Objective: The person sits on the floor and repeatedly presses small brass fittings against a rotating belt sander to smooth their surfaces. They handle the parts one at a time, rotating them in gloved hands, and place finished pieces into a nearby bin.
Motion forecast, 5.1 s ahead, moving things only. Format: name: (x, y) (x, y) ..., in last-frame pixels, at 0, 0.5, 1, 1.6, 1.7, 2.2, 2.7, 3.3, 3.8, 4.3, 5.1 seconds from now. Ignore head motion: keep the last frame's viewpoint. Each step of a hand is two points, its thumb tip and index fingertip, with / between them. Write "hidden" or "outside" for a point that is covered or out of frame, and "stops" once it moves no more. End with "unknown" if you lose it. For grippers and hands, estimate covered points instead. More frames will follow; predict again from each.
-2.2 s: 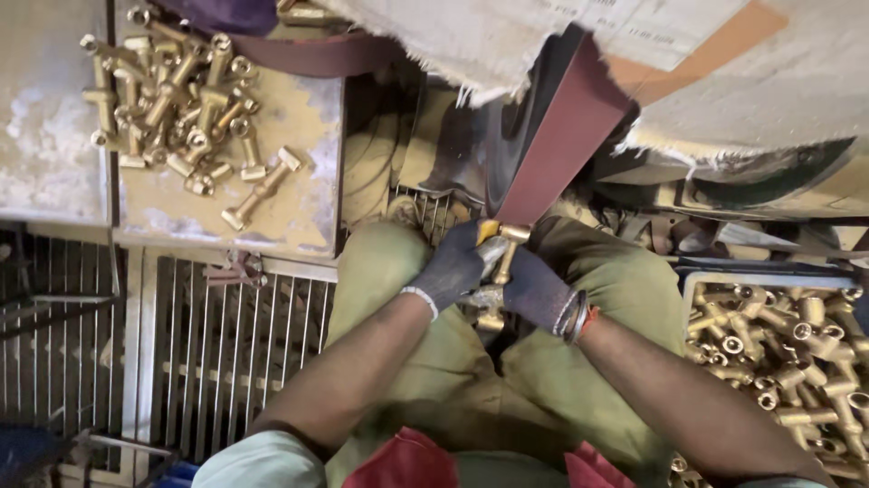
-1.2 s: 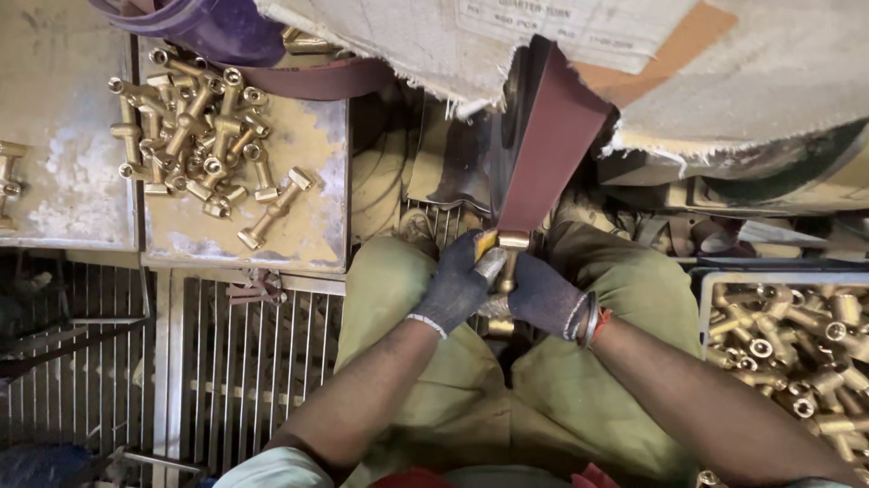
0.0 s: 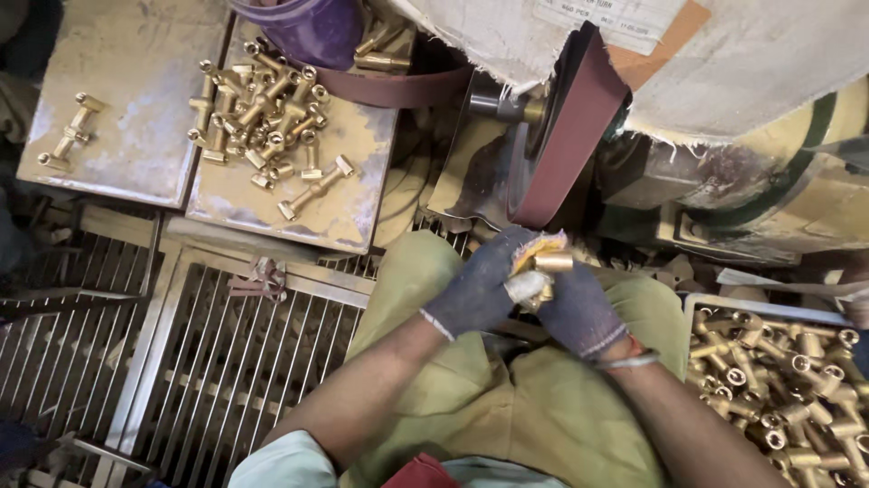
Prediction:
brass fitting with T-shaped ends: (542, 286) (521, 262) (527, 260) (522, 268) (524, 255) (523, 264) (506, 260) (510, 270) (520, 251) (586, 343) (574, 222)
left hand: (543, 278)/(556, 238) (528, 228)/(531, 237) (525, 225)/(532, 225) (523, 229)/(527, 223) (523, 224)/(529, 225) (512, 238)/(522, 218) (502, 234)/(507, 243) (512, 241)/(517, 229) (510, 220)/(520, 226) (543, 285)/(566, 269) (532, 237)/(534, 237)
right hand: (527, 299)/(532, 276) (499, 272)/(501, 249) (506, 268)/(504, 264) (502, 276)/(504, 246) (507, 266)/(501, 252) (515, 278)/(519, 264) (492, 272)/(483, 262) (499, 277)/(498, 246) (500, 279)/(491, 256) (594, 353)/(563, 290) (590, 193)/(568, 221)

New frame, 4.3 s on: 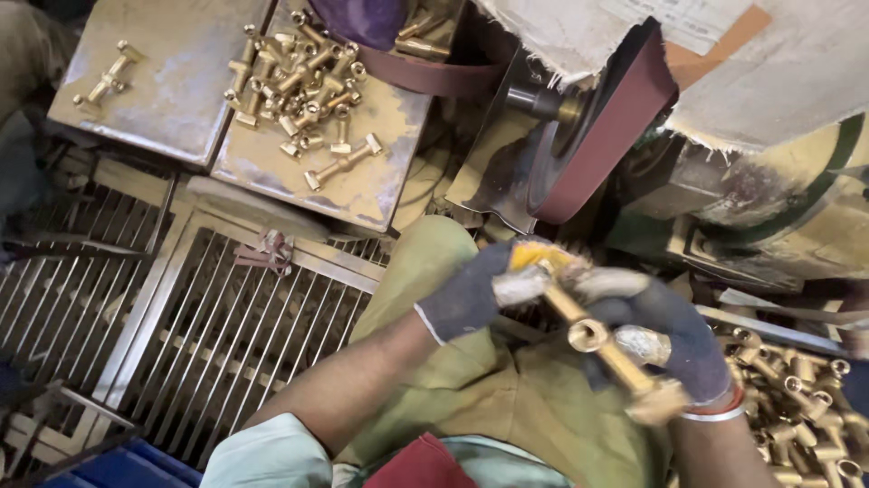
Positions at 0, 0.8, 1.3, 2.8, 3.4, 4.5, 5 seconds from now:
brass fitting with T-shaped ends: (589, 335) (579, 225) (577, 224) (576, 230) (567, 227) (560, 347) (554, 273)
left hand: (551, 277)/(573, 264) (538, 237)/(539, 237) (540, 224)/(540, 228) (535, 244)/(533, 248) (532, 226)/(533, 229) (517, 333)/(525, 307) (556, 261)/(565, 224)
right hand: (598, 342)/(570, 283) (597, 199)/(573, 224) (589, 206)/(571, 215) (577, 211)/(563, 226) (573, 207)/(562, 215) (597, 367)/(573, 306) (534, 287)/(528, 264)

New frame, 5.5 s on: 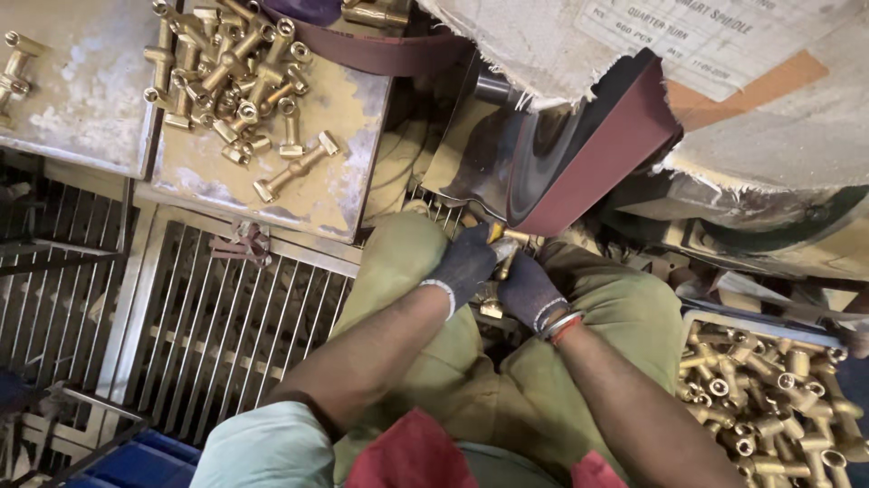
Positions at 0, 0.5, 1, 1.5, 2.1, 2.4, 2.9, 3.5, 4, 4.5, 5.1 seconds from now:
brass fitting with T-shaped ends: (504, 271) (544, 291) (522, 294) (520, 274) (517, 278) (521, 275) (519, 261) (524, 272) (507, 263) (524, 301) (558, 326)
left hand: (512, 243)/(515, 241) (541, 302)/(553, 267) (533, 268)/(536, 249) (523, 243)/(529, 236) (523, 245)/(525, 238) (523, 252)/(526, 237) (519, 235)/(523, 244) (518, 257)/(516, 234) (504, 233)/(508, 243) (521, 286)/(538, 264) (575, 356)/(566, 311)
right hand: (493, 279)/(487, 259) (525, 303)/(523, 291) (499, 306)/(502, 282) (501, 276)/(493, 255) (493, 288)/(496, 261) (502, 289)/(501, 266) (504, 274)/(496, 264) (520, 290)/(509, 272) (491, 267)/(486, 257) (495, 324)/(497, 293) (542, 332)/(533, 315)

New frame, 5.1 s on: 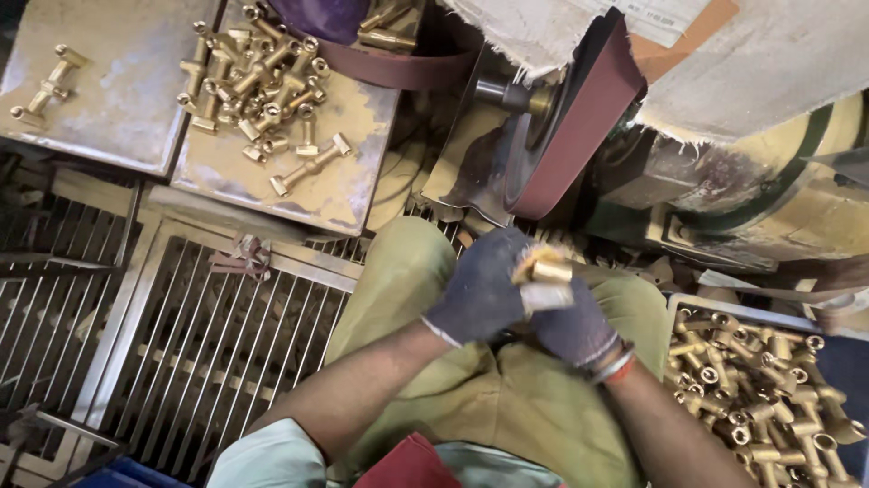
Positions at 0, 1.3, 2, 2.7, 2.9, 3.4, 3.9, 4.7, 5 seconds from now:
brass fitting with T-shaped ends: (543, 287) (502, 262) (506, 274) (508, 261) (510, 247) (520, 249) (528, 271) (585, 236) (557, 224)
left hand: (558, 298)/(548, 261) (507, 233)/(511, 226) (508, 241)/(513, 237) (510, 233)/(513, 234) (509, 228)/(514, 232) (514, 229)/(518, 217) (520, 247)/(533, 230) (529, 264)/(531, 233) (519, 238)/(521, 239)
right hand: (529, 304)/(521, 287) (484, 272)/(486, 248) (490, 283)/(491, 263) (491, 265)/(484, 251) (500, 249)/(491, 242) (514, 265)/(510, 250) (507, 301)/(507, 283) (600, 224)/(571, 230) (570, 202)/(556, 217)

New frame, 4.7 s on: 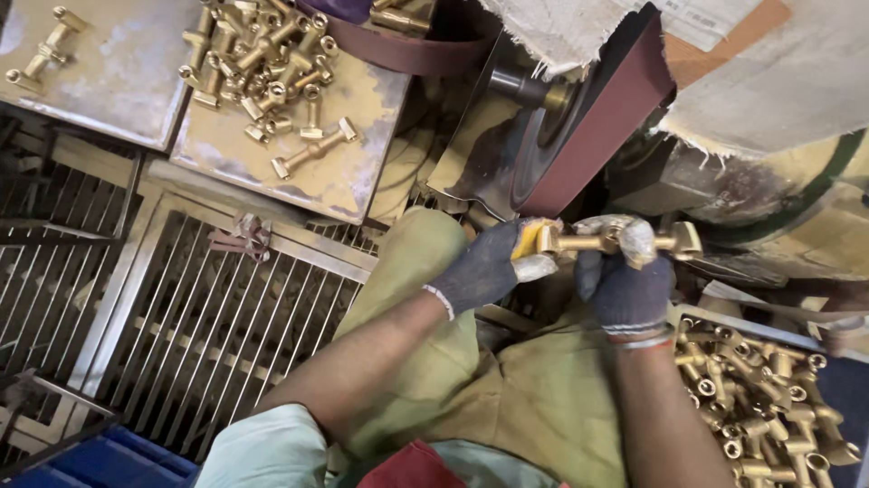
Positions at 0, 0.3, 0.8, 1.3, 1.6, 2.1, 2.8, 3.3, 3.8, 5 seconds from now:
brass fitting with T-shaped ends: (614, 241) (581, 216) (590, 212) (651, 304) (657, 322) (580, 220) (567, 238) (606, 345) (289, 89) hidden
left hand: (550, 267)/(554, 232) (537, 234)/(539, 234) (536, 227)/(534, 223) (559, 317)/(559, 261) (566, 301)/(569, 295) (538, 236)/(537, 238) (531, 235)/(533, 232) (521, 318)/(539, 291) (322, 118)/(316, 123) (403, 202)/(403, 181)
right hand: (632, 230)/(598, 233) (596, 199)/(579, 214) (603, 200)/(577, 214) (667, 297)/(614, 279) (643, 296)/(609, 279) (586, 203)/(569, 220) (580, 217)/(560, 229) (580, 333)/(563, 296) (651, 346)/(665, 317) (726, 378)/(741, 365)

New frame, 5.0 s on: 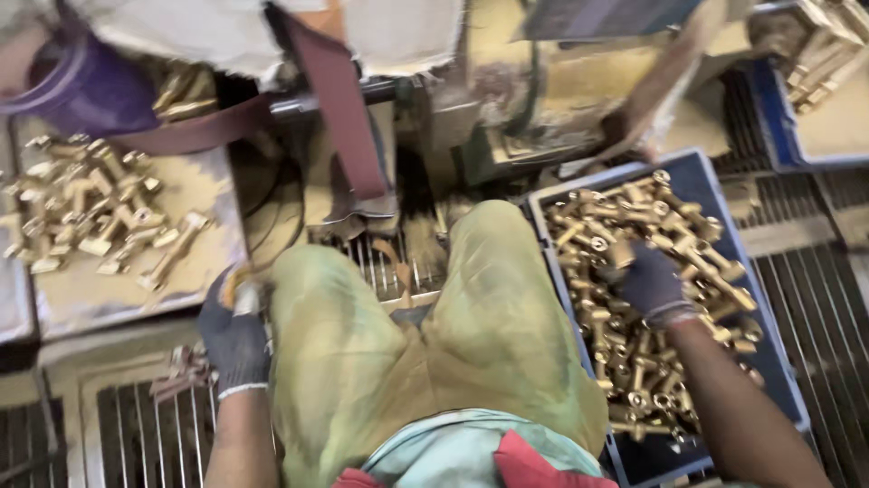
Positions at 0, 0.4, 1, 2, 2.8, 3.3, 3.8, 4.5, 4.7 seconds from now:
brass fitting with T-shaped ends: (621, 258) (557, 265) (393, 266) (391, 275) (389, 269) (392, 274) (388, 285) (389, 279) (391, 272)
left hand: (254, 283)/(246, 267) (375, 294)/(371, 261) (382, 271)/(378, 239) (378, 257)/(382, 240) (374, 241)/(383, 246) (383, 246)/(386, 239) (376, 254)/(383, 246) (383, 247)/(391, 239) (386, 244)/(396, 241)
right hand: (611, 269)/(616, 252) (522, 287)/(526, 262) (393, 286)/(382, 270) (387, 300)/(383, 271) (389, 280)/(381, 272) (384, 288)/(372, 268) (379, 298)/(377, 280) (371, 301)/(367, 273) (369, 290)/(362, 270)

